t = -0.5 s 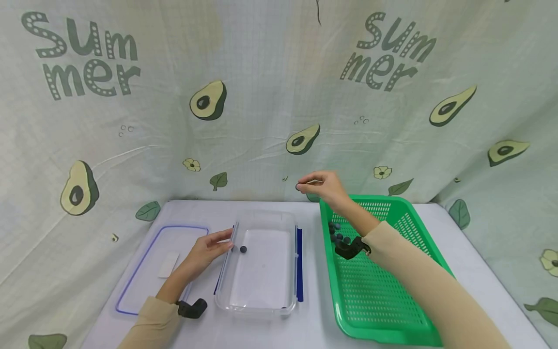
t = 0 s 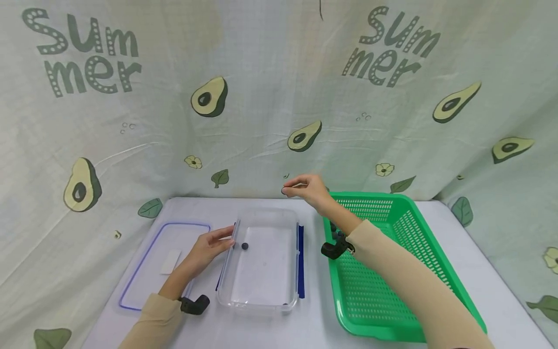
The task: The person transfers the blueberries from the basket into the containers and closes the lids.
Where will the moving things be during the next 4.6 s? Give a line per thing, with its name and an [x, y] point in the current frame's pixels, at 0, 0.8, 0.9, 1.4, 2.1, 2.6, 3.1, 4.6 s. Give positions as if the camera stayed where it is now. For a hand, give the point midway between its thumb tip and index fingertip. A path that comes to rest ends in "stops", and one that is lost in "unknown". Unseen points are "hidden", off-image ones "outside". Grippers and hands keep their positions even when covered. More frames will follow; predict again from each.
blueberry: [283, 191] [259, 203] [257, 204] [252, 212] [248, 217] [247, 218] [248, 238] [248, 238]
right hand: [284, 189] [259, 200] [257, 203] [252, 212] [246, 218] [246, 219] [244, 220] [272, 187]

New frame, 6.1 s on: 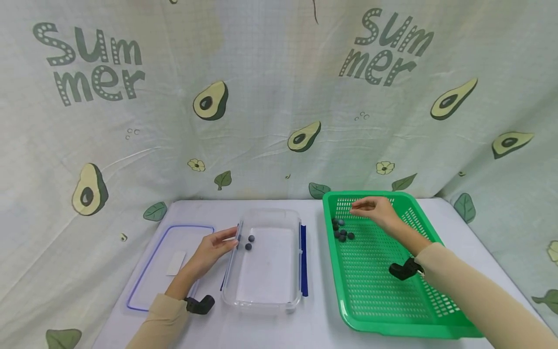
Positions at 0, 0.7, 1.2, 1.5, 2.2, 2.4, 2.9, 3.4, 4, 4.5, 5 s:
blueberry: [350, 236] [350, 236] [350, 236] [350, 236] [352, 234] [355, 232] [360, 223] [358, 214] [350, 201] [336, 193] [312, 191]
right hand: [356, 210] [355, 231] [355, 239] [354, 239] [355, 239] [358, 236] [363, 226] [361, 217] [353, 204] [338, 196] [315, 194]

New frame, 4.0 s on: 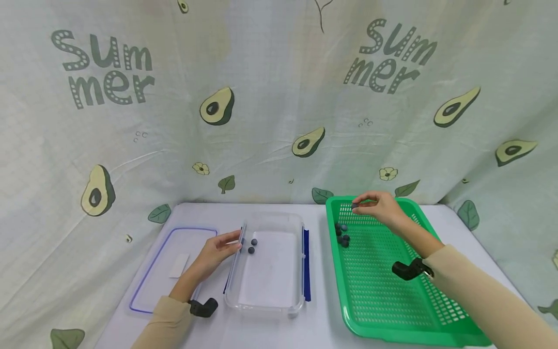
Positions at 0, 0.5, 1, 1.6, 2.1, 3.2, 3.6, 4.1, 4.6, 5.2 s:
blueberry: [354, 206] [340, 197] [316, 196] [281, 203] [261, 208] [253, 225] [252, 223] [253, 227] [255, 232] [255, 231]
right hand: [356, 209] [342, 200] [318, 198] [281, 206] [261, 211] [253, 228] [251, 227] [252, 230] [255, 233] [253, 227]

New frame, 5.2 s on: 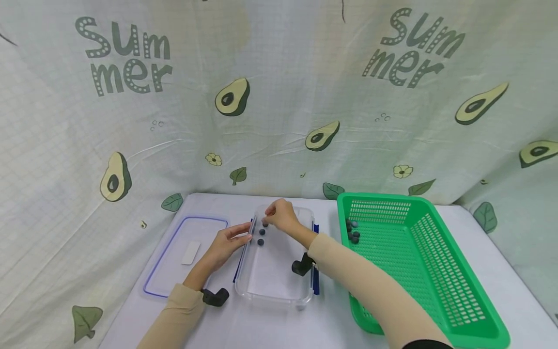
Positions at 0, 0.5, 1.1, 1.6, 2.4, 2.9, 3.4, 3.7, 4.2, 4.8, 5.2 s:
right hand: [264, 219] [269, 208] [294, 200] [323, 192] [359, 202] [365, 213] [366, 225] [365, 229] [363, 232] stops

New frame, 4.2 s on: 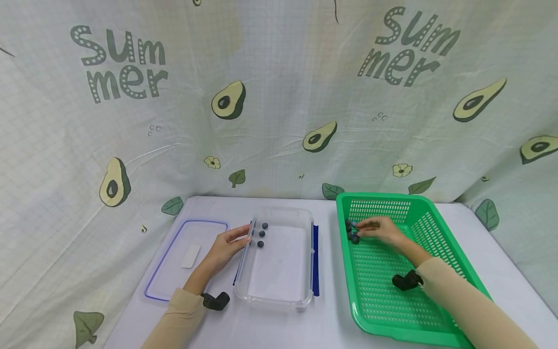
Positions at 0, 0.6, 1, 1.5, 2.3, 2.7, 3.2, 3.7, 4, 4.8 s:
blueberry: [356, 234] [356, 233] [356, 232] [356, 230] [361, 227] [364, 224] [365, 215] [362, 207] [356, 204] [332, 194]
right hand: [362, 233] [361, 235] [361, 235] [361, 232] [366, 228] [368, 224] [370, 216] [367, 208] [361, 205] [336, 194]

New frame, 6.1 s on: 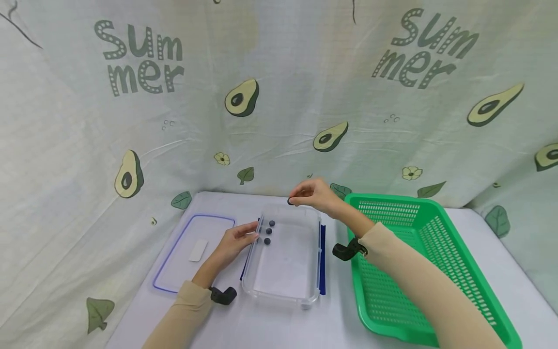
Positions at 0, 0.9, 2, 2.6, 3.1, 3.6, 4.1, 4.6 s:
blueberry: [290, 201] [270, 213] [265, 232] [263, 241] [266, 242] [267, 273] stops
right hand: [291, 202] [272, 216] [265, 236] [265, 242] [265, 243] [265, 240] [271, 230] [285, 218]

